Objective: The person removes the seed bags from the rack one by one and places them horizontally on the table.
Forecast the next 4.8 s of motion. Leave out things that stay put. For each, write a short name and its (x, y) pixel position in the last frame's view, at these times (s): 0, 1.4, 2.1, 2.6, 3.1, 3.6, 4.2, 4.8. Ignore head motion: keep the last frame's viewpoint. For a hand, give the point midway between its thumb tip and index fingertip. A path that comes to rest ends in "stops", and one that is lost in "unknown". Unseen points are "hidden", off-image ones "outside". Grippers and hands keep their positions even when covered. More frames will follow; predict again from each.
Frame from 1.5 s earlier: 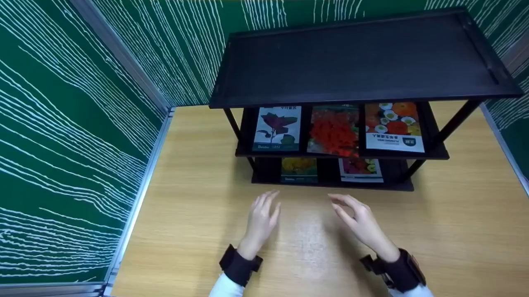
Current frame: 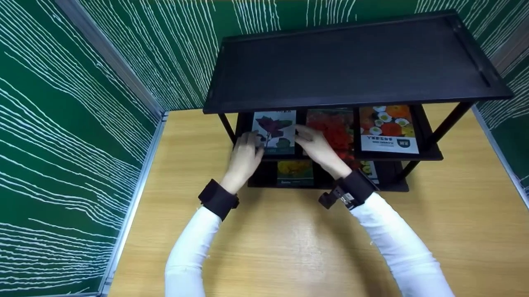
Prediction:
white seed bag with purple leaves: (274, 130) (280, 140) (278, 161) (278, 177) (277, 191) (275, 204) (272, 206) (269, 209)
left hand: (271, 136) (268, 145) (265, 169) (264, 185) (264, 200) (264, 212) stops
right hand: (303, 130) (316, 142) (314, 166) (314, 183) (313, 199) (311, 210) (304, 211) (299, 214)

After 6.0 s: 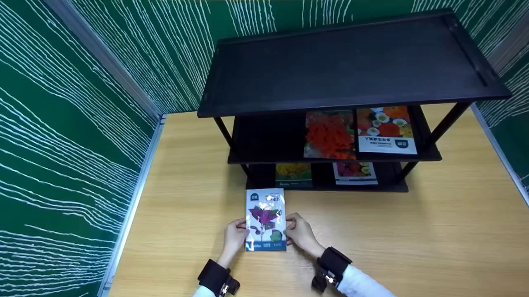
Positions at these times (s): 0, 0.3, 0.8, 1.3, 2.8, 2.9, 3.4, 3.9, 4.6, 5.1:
left hand: (259, 223) (258, 224) (257, 221) (267, 209) (307, 152) (308, 146) (313, 126) (319, 127) (316, 130) (314, 133)
right hand: (296, 224) (296, 224) (297, 224) (303, 211) (349, 147) (353, 140) (362, 121) (364, 121) (367, 126) (365, 129)

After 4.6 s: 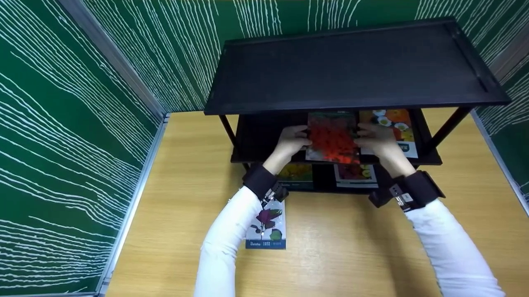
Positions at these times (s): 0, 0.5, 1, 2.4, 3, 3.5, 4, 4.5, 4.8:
seed bag with red flowers: (332, 135) (330, 139) (329, 144) (320, 174) (316, 189) (316, 200) (314, 205) (312, 206) (309, 208)
left hand: (319, 133) (317, 135) (314, 142) (304, 173) (301, 189) (300, 199) (298, 204) stops
right hand: (369, 130) (367, 133) (366, 139) (358, 170) (355, 186) (354, 197) (350, 201) (347, 204) (343, 205)

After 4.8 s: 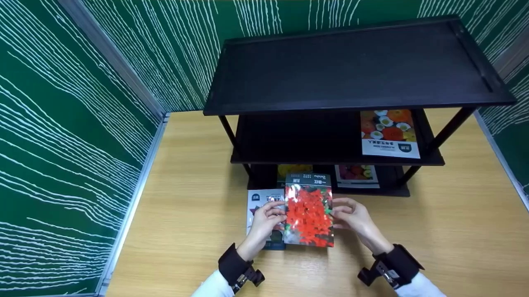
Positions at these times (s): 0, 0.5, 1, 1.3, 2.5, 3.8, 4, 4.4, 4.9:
seed bag with red flowers: (308, 210) (306, 212) (303, 214) (301, 216) (300, 221) stops
left hand: (296, 208) (293, 210) (292, 212) (291, 216) (291, 221) (300, 213) (305, 209) (319, 201) (342, 183)
right hand: (343, 207) (340, 208) (335, 211) (334, 213) (331, 217) (348, 207) (356, 202) (369, 193) (383, 180)

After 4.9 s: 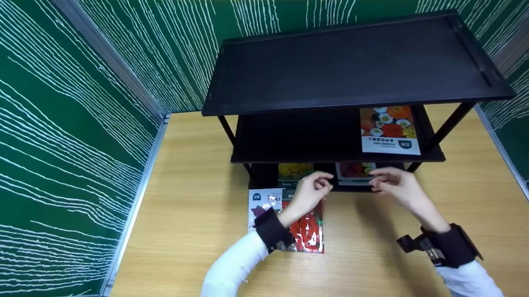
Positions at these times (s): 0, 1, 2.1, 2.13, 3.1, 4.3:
seed bag with orange and white poppies: (388, 127) (388, 127) (386, 127) (385, 127) (377, 134) (373, 155)
left hand: (343, 180) (372, 141) (371, 130) (371, 130) (363, 138) (356, 160)
right hand: (383, 177) (412, 140) (425, 132) (425, 132) (420, 144) (416, 168)

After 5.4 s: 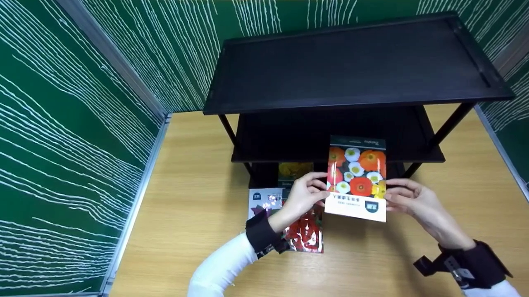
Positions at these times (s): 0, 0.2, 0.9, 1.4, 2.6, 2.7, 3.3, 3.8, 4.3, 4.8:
seed bag with orange and white poppies: (356, 177) (353, 181) (347, 196) (342, 207) (332, 214) (332, 215) (331, 218) (331, 222) stops
left hand: (340, 182) (336, 187) (331, 203) (326, 214) (320, 219) (320, 220) (321, 223) stops
right hand: (397, 188) (393, 193) (387, 210) (379, 220) (365, 224) (365, 225) (364, 227) (364, 230) stops

